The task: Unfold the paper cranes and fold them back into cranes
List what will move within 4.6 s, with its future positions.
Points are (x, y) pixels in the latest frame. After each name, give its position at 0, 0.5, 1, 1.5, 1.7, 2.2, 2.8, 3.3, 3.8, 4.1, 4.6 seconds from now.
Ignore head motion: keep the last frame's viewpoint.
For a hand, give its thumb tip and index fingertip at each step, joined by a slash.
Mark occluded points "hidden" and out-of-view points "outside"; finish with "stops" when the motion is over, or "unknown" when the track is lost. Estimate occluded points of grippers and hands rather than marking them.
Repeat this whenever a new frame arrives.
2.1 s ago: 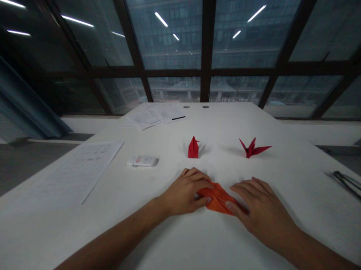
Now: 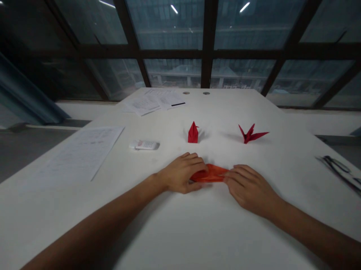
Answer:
orange paper crane: (212, 174) (217, 174) (217, 171) (218, 178) (218, 180) (217, 179) (218, 179) (219, 184) (219, 183) (226, 162) (223, 171)
left hand: (205, 187)/(207, 175) (212, 185)/(207, 178) (211, 179)/(214, 163) (213, 182)/(215, 175) (214, 183)/(216, 178) (214, 183)/(216, 179) (215, 185)/(216, 181) (215, 186)/(217, 185) (217, 184)/(219, 177) (207, 157)/(201, 148) (226, 182)/(218, 182)
right hand: (231, 183)/(223, 184) (225, 183)/(224, 184) (227, 180)/(222, 178) (227, 180)/(222, 172) (225, 183)/(218, 178) (226, 185)/(215, 183) (225, 187)/(218, 180) (226, 184)/(222, 186) (222, 181)/(218, 180) (230, 165)/(228, 164) (223, 176)/(228, 175)

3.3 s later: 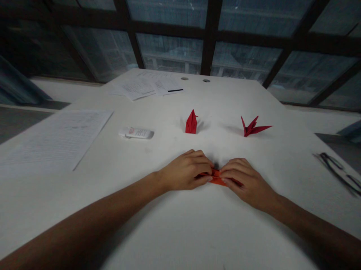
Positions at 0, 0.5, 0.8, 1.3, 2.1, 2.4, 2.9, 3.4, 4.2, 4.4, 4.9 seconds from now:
orange paper crane: (217, 177) (217, 176) (226, 155) (223, 165) (221, 167) (220, 169) (220, 171) (221, 167) (221, 168) (222, 168) (223, 164)
left hand: (212, 179)/(214, 178) (215, 178)/(217, 170) (208, 150)/(201, 139) (225, 177)/(217, 176) (223, 167)/(216, 162) (221, 167)/(213, 151) (221, 168)/(214, 166) (220, 171)/(212, 165) (217, 173)/(218, 165) (217, 173)/(217, 165) (220, 169)/(217, 163)
right hand: (224, 178)/(220, 180) (220, 175)/(216, 173) (230, 159)/(228, 157) (222, 170)/(227, 169) (224, 169)/(225, 170) (224, 169)/(226, 165) (225, 171)/(229, 168) (223, 173)/(224, 173) (226, 170)/(224, 162) (230, 166)/(224, 161) (228, 170)/(230, 149)

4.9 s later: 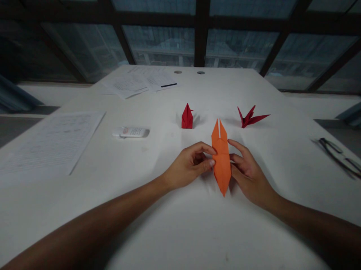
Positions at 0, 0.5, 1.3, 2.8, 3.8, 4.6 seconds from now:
orange paper crane: (221, 157) (220, 156) (221, 159) (221, 162) (220, 166) (221, 166)
left hand: (218, 163)/(215, 157) (217, 165)/(214, 156) (216, 170)/(215, 160) (221, 171)/(217, 152) (213, 165)/(221, 160) (220, 169)/(218, 145)
right hand: (227, 163)/(228, 141) (230, 162)/(229, 143) (228, 169)/(224, 148) (226, 167)/(231, 157) (228, 168)/(223, 154) (226, 167)/(225, 166)

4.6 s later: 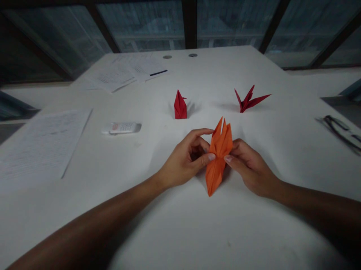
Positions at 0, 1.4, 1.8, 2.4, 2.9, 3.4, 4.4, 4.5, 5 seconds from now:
orange paper crane: (219, 156) (215, 151) (219, 149) (217, 144) (218, 145) (222, 154) (221, 155) (220, 154) (223, 159)
left hand: (217, 159)/(214, 134) (214, 164)/(221, 145) (212, 163)/(223, 155) (214, 163)/(214, 136) (215, 162)/(213, 134) (217, 172)/(214, 166) (212, 165)/(210, 162) (212, 164)/(210, 162) (212, 161)/(213, 159)
right hand: (224, 157)/(223, 155) (219, 162)/(216, 151) (226, 162)/(223, 161) (222, 157)/(225, 146) (220, 152)/(220, 143) (219, 156)/(219, 153) (219, 160)/(222, 157) (219, 160)/(223, 157) (221, 157)/(225, 154)

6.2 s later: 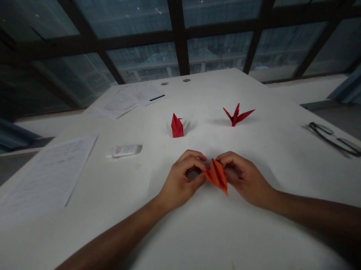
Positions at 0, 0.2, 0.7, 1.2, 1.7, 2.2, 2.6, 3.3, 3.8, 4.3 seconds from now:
orange paper crane: (217, 175) (216, 186) (216, 175) (215, 161) (213, 167) (212, 176) (210, 179) (209, 181) (208, 177) (205, 172)
left hand: (210, 174)/(207, 173) (211, 179)/(211, 179) (208, 176)/(209, 175) (213, 177)/(206, 159) (213, 173)/(208, 168) (211, 171)/(207, 176) (212, 172)/(207, 178) (212, 172)/(206, 178) (212, 169)/(211, 170) (209, 165)/(206, 167)
right hand: (218, 171)/(220, 171) (223, 172)/(222, 175) (219, 173)/(219, 170) (216, 171)/(216, 171) (219, 168)/(219, 168) (218, 173)/(220, 171) (222, 169)/(215, 159) (220, 169)/(217, 165) (218, 172)/(220, 170) (218, 171)/(213, 168)

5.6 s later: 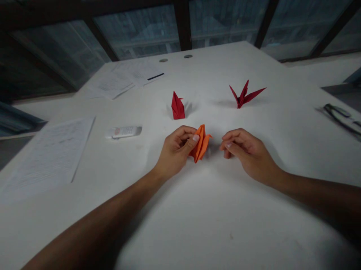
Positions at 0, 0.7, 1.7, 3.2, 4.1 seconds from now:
orange paper crane: (200, 145) (216, 158) (199, 132) (155, 115) (155, 115)
left hand: (202, 137)/(199, 137) (222, 168)/(208, 159) (177, 125)/(179, 130) (192, 130)/(190, 148) (207, 154)/(202, 157)
right hand: (224, 144)/(223, 141) (220, 155)/(223, 158) (228, 137)/(232, 142) (228, 137)/(231, 142) (246, 114)/(251, 94)

